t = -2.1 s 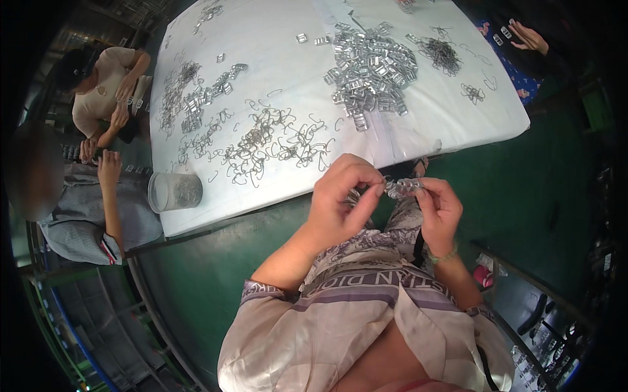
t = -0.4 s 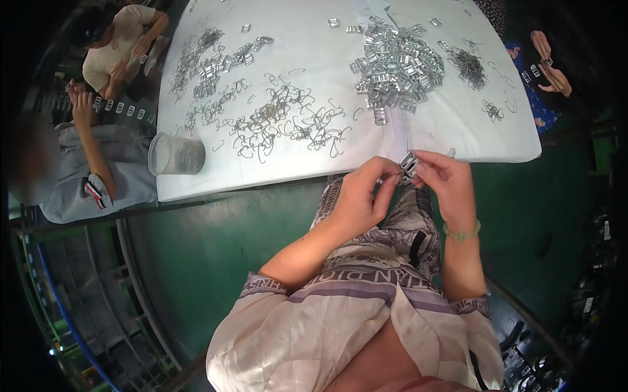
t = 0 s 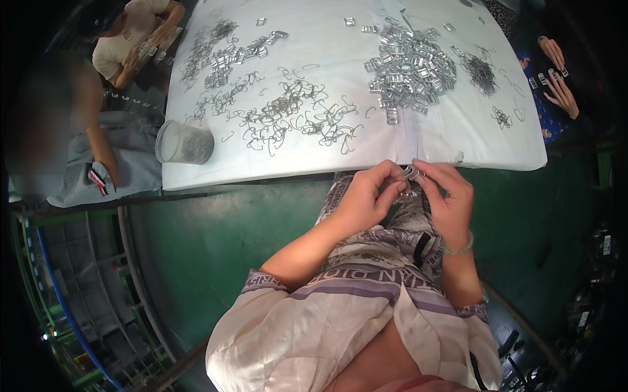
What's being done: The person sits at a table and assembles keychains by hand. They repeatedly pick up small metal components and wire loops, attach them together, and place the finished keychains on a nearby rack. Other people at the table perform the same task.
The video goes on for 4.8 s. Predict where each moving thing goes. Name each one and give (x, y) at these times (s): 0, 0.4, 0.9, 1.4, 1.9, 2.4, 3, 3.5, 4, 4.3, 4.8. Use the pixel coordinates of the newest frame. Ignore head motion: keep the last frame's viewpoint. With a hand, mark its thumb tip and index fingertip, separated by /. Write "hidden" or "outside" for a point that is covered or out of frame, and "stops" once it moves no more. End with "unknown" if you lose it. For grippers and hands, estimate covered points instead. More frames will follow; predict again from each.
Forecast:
chain of linked metal buckles and wire hooks: (406, 192) (395, 195) (410, 190) (413, 195) (417, 195) (414, 199) (393, 192) (401, 177) (410, 187) (416, 184) (410, 185)
silver slotted buckle: (410, 173) (413, 190) (421, 187) (426, 190) (419, 193) (416, 197) hidden hidden hidden hidden hidden
silver slotted buckle: (392, 116) (392, 116) (392, 116) (392, 116) (392, 116) (392, 116) (402, 111) (405, 162) (410, 169) (422, 179) (439, 184)
bent wire hook: hidden hidden hidden (302, 107) (412, 182) (414, 193) hidden hidden hidden hidden hidden
left hand: (401, 186)/(399, 183) (362, 164)/(365, 160) (307, 116)/(305, 117) (298, 105)/(299, 107) (405, 186)/(402, 185) (404, 193)/(407, 191) (390, 188)/(388, 186) (395, 174)/(392, 169) (402, 183)/(402, 179) (404, 195)/(404, 188) (248, 130)/(247, 129)
right hand: (422, 176)/(419, 162) (422, 193)/(421, 184) (431, 192)/(432, 179) (431, 197)/(435, 182) (427, 199)/(434, 183) (421, 200)/(426, 181) (397, 118)/(404, 113) (412, 164)/(411, 175) (416, 169)/(415, 167) (419, 178)/(420, 176) (440, 186)/(441, 183)

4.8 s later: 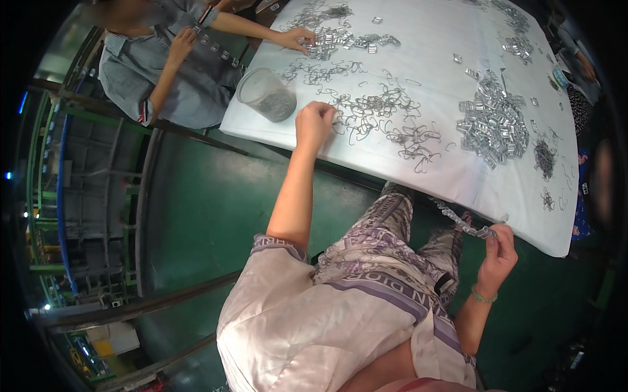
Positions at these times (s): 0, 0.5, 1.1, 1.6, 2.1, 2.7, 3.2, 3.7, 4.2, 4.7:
chain of linked metal buckles and wire hooks: (463, 223) (457, 235) (458, 229) (456, 234) (455, 227) (458, 225) (469, 228) (466, 226) (464, 216) (473, 216)
silver slotted buckle: (488, 232) (479, 234) (476, 234) (476, 235) (474, 232) (471, 224) (476, 227) hidden hidden hidden
silver slotted buckle: hidden hidden hidden hidden hidden hidden hidden hidden (493, 167) (491, 188)
bent wire hook: hidden hidden hidden hidden (396, 103) (455, 188) (474, 221) hidden hidden hidden
left hand: (335, 111)/(333, 110) (333, 103)/(332, 103) (330, 88)/(332, 88) (357, 96)/(368, 86) (389, 111)/(388, 110) (451, 182)/(451, 180) (468, 220)/(471, 217) (462, 218)/(466, 217) (458, 210)/(462, 208) (469, 207)/(470, 205)
right hand: (487, 235)/(488, 233) (478, 237)/(479, 236) (477, 237)/(478, 235) (477, 238)/(477, 237) (473, 238)/(475, 236) (470, 231)/(471, 226) (471, 230)/(472, 226) (489, 195)/(491, 191) (493, 171)/(493, 168) (496, 194)/(498, 190)

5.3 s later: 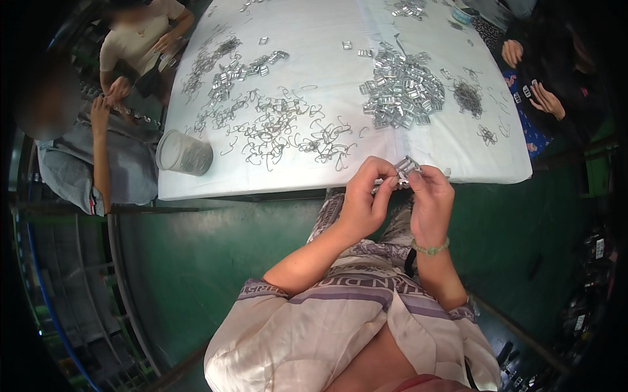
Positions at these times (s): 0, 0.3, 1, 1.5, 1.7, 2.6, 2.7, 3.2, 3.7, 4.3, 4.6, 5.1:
chain of linked metal buckles and wire hooks: (400, 182) (398, 179) (393, 195) (407, 205) (409, 206) (418, 196) (417, 198) (409, 199) (400, 196) (412, 198) (408, 195) (410, 201)
silver slotted buckle: (407, 167) (407, 166) (421, 191) (430, 201) (426, 201) (420, 191) (420, 191) hidden hidden hidden hidden hidden
silver slotted buckle: hidden hidden hidden hidden hidden hidden hidden hidden (428, 125) (420, 187) (419, 184) (415, 199)
bent wire hook: hidden hidden hidden hidden (279, 98) (416, 186) (417, 186) hidden hidden hidden hidden hidden
left hand: (392, 179)/(392, 177) (390, 178)/(390, 174) (351, 159)/(353, 155) (275, 105)/(279, 103) (275, 103)/(275, 102) (410, 191)/(410, 187) (411, 191)/(411, 187) (400, 195)/(403, 191) (397, 195)/(400, 193) (401, 194)/(405, 190) (397, 192)/(399, 188) (399, 207)/(400, 199)
right hand: (410, 174)/(413, 167) (411, 176)/(413, 169) (421, 194)/(427, 189) (430, 206)/(436, 200) (427, 207)/(432, 199) (422, 197)/(426, 192) (422, 197)/(424, 192) (432, 157)/(433, 153) (420, 132)/(423, 126) (423, 199)/(421, 184) (424, 193)/(422, 184) (425, 203)/(421, 193)

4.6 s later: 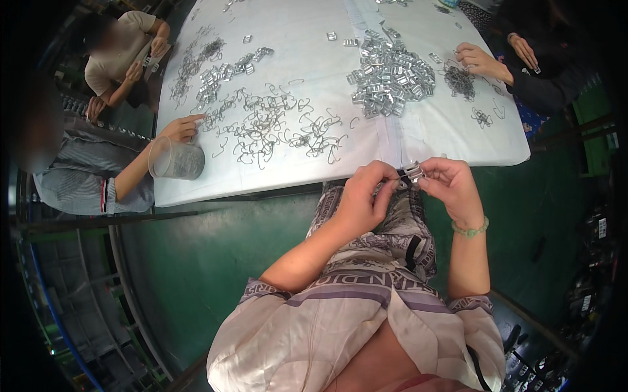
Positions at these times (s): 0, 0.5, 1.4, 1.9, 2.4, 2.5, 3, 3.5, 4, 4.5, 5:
chain of linked metal buckles and wire hooks: (402, 184) (405, 190) (393, 201) (387, 194) (395, 197) (397, 196) (403, 193) (403, 198) (390, 203) (390, 184) (402, 188)
silver slotted buckle: (413, 172) (410, 188) (413, 201) (408, 196) (412, 195) (410, 192) (404, 192) hidden hidden hidden hidden
silver slotted buckle: hidden hidden hidden hidden hidden hidden hidden hidden hidden (411, 162) (414, 181)
bent wire hook: hidden hidden hidden hidden (319, 111) (317, 111) (395, 189) (403, 194) hidden hidden hidden
left hand: (391, 182)/(393, 177) (395, 197)/(395, 188) (307, 128)/(307, 127) (318, 124)/(316, 125) (316, 116)/(312, 114) (315, 115)/(312, 115) (386, 195)/(389, 190) (393, 196)/(398, 192) (383, 196)/(387, 192) (385, 177)/(385, 172) (396, 181)/(397, 176)
right hand: (419, 182)/(416, 172) (420, 191)/(415, 181) (418, 206)/(415, 195) (413, 202)/(411, 192) (414, 201)/(415, 193) (414, 200)/(415, 192) (413, 197)/(415, 189) (404, 202)/(406, 194) (396, 117)/(402, 106) (414, 151)/(412, 156) (412, 175)/(410, 178)

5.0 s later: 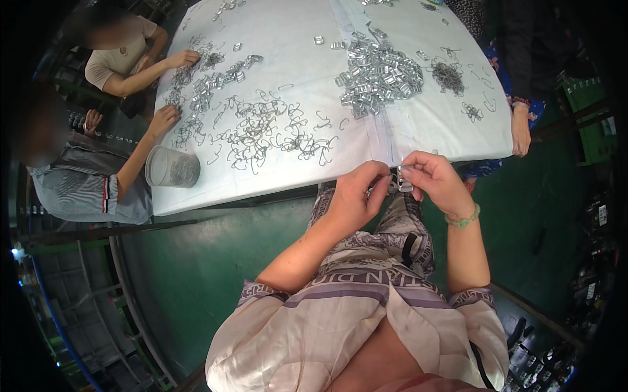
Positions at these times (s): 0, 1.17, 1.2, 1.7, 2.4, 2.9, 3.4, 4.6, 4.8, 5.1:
chain of linked metal buckles and wire hooks: (392, 185) (396, 192) (395, 192) (381, 198) (383, 199) (392, 186) (391, 187) (380, 182) (384, 187) (390, 185)
silver slotted buckle: (404, 178) (398, 191) (397, 189) (403, 191) (400, 190) (394, 185) (393, 186) hidden hidden hidden
bent wire hook: hidden hidden hidden (255, 159) (263, 137) (384, 183) (385, 183) hidden hidden hidden
left hand: (386, 179)/(386, 174) (385, 196)/(383, 192) (382, 195)/(381, 190) (252, 161)/(252, 158) (264, 142)/(264, 142) (379, 189)/(379, 183) (379, 185)/(380, 181) (371, 184)/(372, 176) (374, 187)/(376, 181) (380, 183)/(380, 179)
right hand: (402, 172)/(400, 175) (402, 193)/(404, 173) (402, 193)/(404, 174) (406, 197)/(411, 175) (400, 196)/(404, 174) (394, 191)/(400, 170) (391, 191)/(395, 172) (398, 162)/(396, 153) (404, 173)/(401, 164) (414, 171)/(399, 161)

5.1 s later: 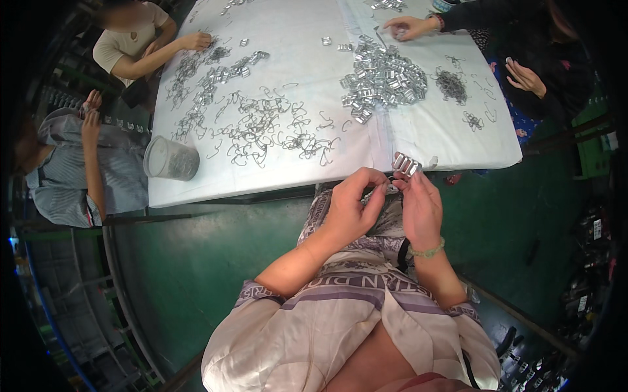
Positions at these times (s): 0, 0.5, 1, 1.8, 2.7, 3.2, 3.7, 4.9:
chain of linked metal buckles and wire hooks: (391, 188) (390, 188) (383, 193) (383, 198) (392, 193) (395, 187) (389, 189) (389, 195)
silver slotted buckle: (406, 165) (395, 168) (411, 181) (414, 182) (400, 183) (396, 184) (391, 187) hidden
bent wire hook: hidden hidden hidden (261, 100) (363, 166) (388, 181) (386, 184) hidden
left hand: (381, 185)/(382, 181) (383, 186)/(380, 181) (317, 155)/(315, 147) (257, 105)/(260, 107) (356, 163)/(354, 161) (383, 188)/(383, 183) (379, 186)/(382, 182) (386, 196)/(389, 188)
right hand: (415, 176)/(401, 165) (399, 178)/(387, 169) (419, 186)/(407, 178) (421, 186)/(411, 179) (405, 188)/(396, 178) (399, 190)/(393, 182) (395, 190)/(389, 183) (414, 132)/(417, 124)

